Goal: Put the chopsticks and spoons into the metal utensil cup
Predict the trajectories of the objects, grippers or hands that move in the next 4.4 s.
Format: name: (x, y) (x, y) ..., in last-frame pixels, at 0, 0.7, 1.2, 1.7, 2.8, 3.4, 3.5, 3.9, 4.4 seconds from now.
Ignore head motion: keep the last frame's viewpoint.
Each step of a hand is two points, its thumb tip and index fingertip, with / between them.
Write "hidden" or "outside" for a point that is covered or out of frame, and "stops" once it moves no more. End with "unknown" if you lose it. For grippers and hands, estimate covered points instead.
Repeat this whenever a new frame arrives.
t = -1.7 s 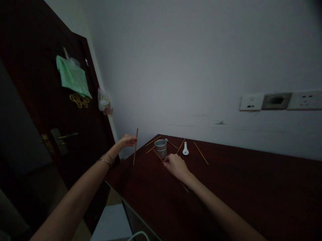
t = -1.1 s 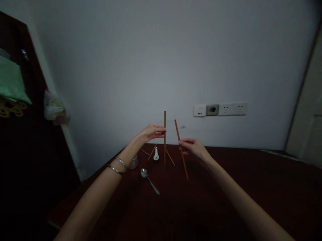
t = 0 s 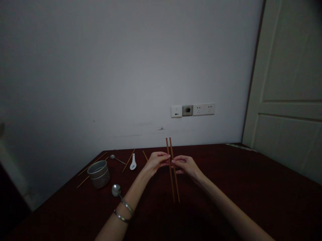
reddish-brown wooden chopstick: (171, 171) (172, 172) (172, 175) (170, 184) (162, 204) (160, 209) stops
reddish-brown wooden chopstick: (175, 170) (174, 172) (174, 175) (171, 184) (165, 204) (163, 208) stops
left hand: (171, 156)/(169, 156) (173, 158)/(171, 158) (174, 160)/(172, 161) (171, 160)/(168, 164) (164, 179)/(162, 182) (164, 181)/(161, 183) (164, 181)/(161, 183) (161, 178)/(160, 184) (159, 180)/(161, 188)
right hand: (172, 161)/(174, 161) (171, 163)/(173, 163) (171, 166)/(172, 166) (168, 172)/(170, 171) (171, 174)/(173, 180) (169, 187)/(170, 188) (169, 188)/(170, 188) (164, 190)/(167, 191) (161, 186)/(163, 189)

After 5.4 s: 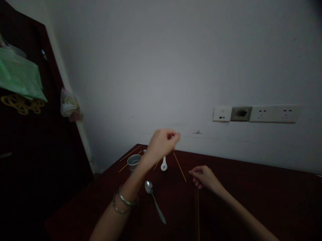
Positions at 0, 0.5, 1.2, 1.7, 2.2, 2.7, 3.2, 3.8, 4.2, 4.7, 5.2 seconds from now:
light wooden chopstick: (130, 153) (130, 153) (130, 153) (131, 153) (130, 153) (130, 154) (130, 153) (133, 128) (161, 123) (195, 155) (206, 172)
light wooden chopstick: (157, 163) (157, 163) (159, 160) (160, 160) (160, 161) (160, 162) (160, 162) (171, 146) (196, 148) (221, 173) (212, 176)
left hand: (179, 134)/(178, 144) (129, 144)/(129, 146) (125, 156)/(125, 156) (127, 155)/(127, 157) (130, 155)/(128, 157) (130, 155)/(129, 156) (128, 155)/(127, 156) (132, 131)/(132, 132) (161, 129)/(161, 129) (197, 161)/(197, 159) (210, 178)/(208, 176)
right hand: (189, 171)/(191, 176) (170, 158)/(171, 160) (162, 159)/(160, 158) (164, 148)/(165, 147) (161, 150)/(163, 148) (161, 153)/(164, 151) (161, 151)/(164, 150) (171, 135)/(171, 139) (186, 135)/(185, 139) (209, 152)/(210, 155) (211, 158)/(213, 160)

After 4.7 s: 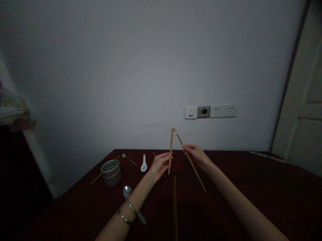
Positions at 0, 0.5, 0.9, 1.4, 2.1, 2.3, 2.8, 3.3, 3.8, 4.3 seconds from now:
light wooden chopstick: (171, 151) (180, 165) (182, 169) (182, 171) (184, 173) (184, 175) (186, 195) (185, 211) stops
light wooden chopstick: (191, 163) (185, 168) (184, 171) (185, 173) (186, 175) (186, 177) (188, 196) (187, 212) (187, 214) (186, 215)
left hand: (172, 156)/(172, 154) (183, 169)/(182, 168) (186, 172)/(184, 170) (186, 174)/(184, 172) (189, 177)/(186, 175) (190, 178)/(187, 177) (171, 163)/(171, 168) (171, 168)/(169, 171) (173, 176)/(170, 179) (176, 182)/(170, 188)
right hand: (182, 146)/(182, 149) (184, 152)/(185, 153) (182, 154)/(183, 156) (181, 156)/(183, 156) (181, 157)/(183, 157) (181, 158)/(183, 158) (179, 178)/(184, 177) (178, 194)/(183, 189) stops

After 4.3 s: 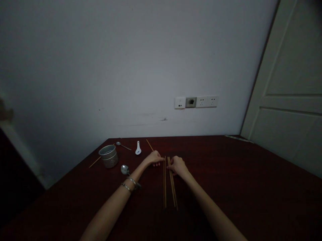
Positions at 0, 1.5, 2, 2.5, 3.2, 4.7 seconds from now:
light wooden chopstick: (102, 155) (102, 155) (103, 155) (101, 155) (117, 116) (171, 148)
light wooden chopstick: (151, 147) (151, 147) (152, 147) (151, 146) (161, 129) (174, 143)
left hand: (165, 160)/(161, 164) (100, 129)/(99, 131) (111, 149)/(109, 151) (107, 149)/(104, 150) (119, 110)/(118, 109) (172, 141)/(171, 140)
right hand: (168, 169)/(170, 164) (156, 143)/(155, 144) (150, 148)/(151, 146) (151, 146)/(151, 145) (161, 129)/(160, 128) (171, 144)/(172, 144)

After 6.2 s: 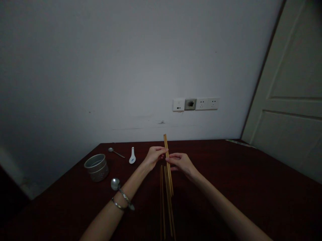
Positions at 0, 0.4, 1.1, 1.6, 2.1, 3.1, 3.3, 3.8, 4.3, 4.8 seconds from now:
light wooden chopstick: (168, 165) (169, 166) (177, 184) (177, 199) (176, 199) (174, 200) (175, 200) (173, 198) (173, 194) (173, 194)
light wooden chopstick: (170, 165) (170, 165) (178, 184) (179, 199) (178, 199) (178, 200) (177, 200) (176, 198) (175, 193) (175, 193)
left hand: (169, 150)/(168, 151) (169, 153)/(168, 154) (167, 152)/(167, 158) (160, 155)/(162, 156) (160, 156)/(161, 156) (155, 148)/(157, 145) (155, 148)/(157, 146) (154, 150)/(157, 147) (155, 151)/(158, 148) (145, 140)/(147, 141)
right hand: (166, 159)/(168, 158) (167, 161)/(169, 161) (175, 179)/(176, 177) (175, 194)/(177, 188) (175, 191)/(178, 189) (172, 182)/(175, 181) (171, 182)/(174, 181) (170, 181)/(172, 179) (174, 173)/(174, 175) (182, 172)/(180, 167)

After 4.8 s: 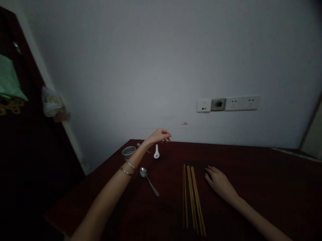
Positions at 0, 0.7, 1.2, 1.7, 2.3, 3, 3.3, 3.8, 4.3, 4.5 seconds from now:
small long-handled metal spoon: (143, 148) (143, 148) (144, 148) (144, 148) (143, 148) (147, 133) (151, 123) (166, 119) (190, 148) (192, 151)
left hand: (169, 137)/(171, 138) (144, 148)/(146, 147) (146, 150)/(146, 150) (147, 150)/(146, 152) (147, 151)/(147, 152) (147, 134)/(147, 134) (151, 122)/(151, 124) (166, 116)/(164, 121) (190, 144)/(185, 149) (192, 147)/(187, 152)

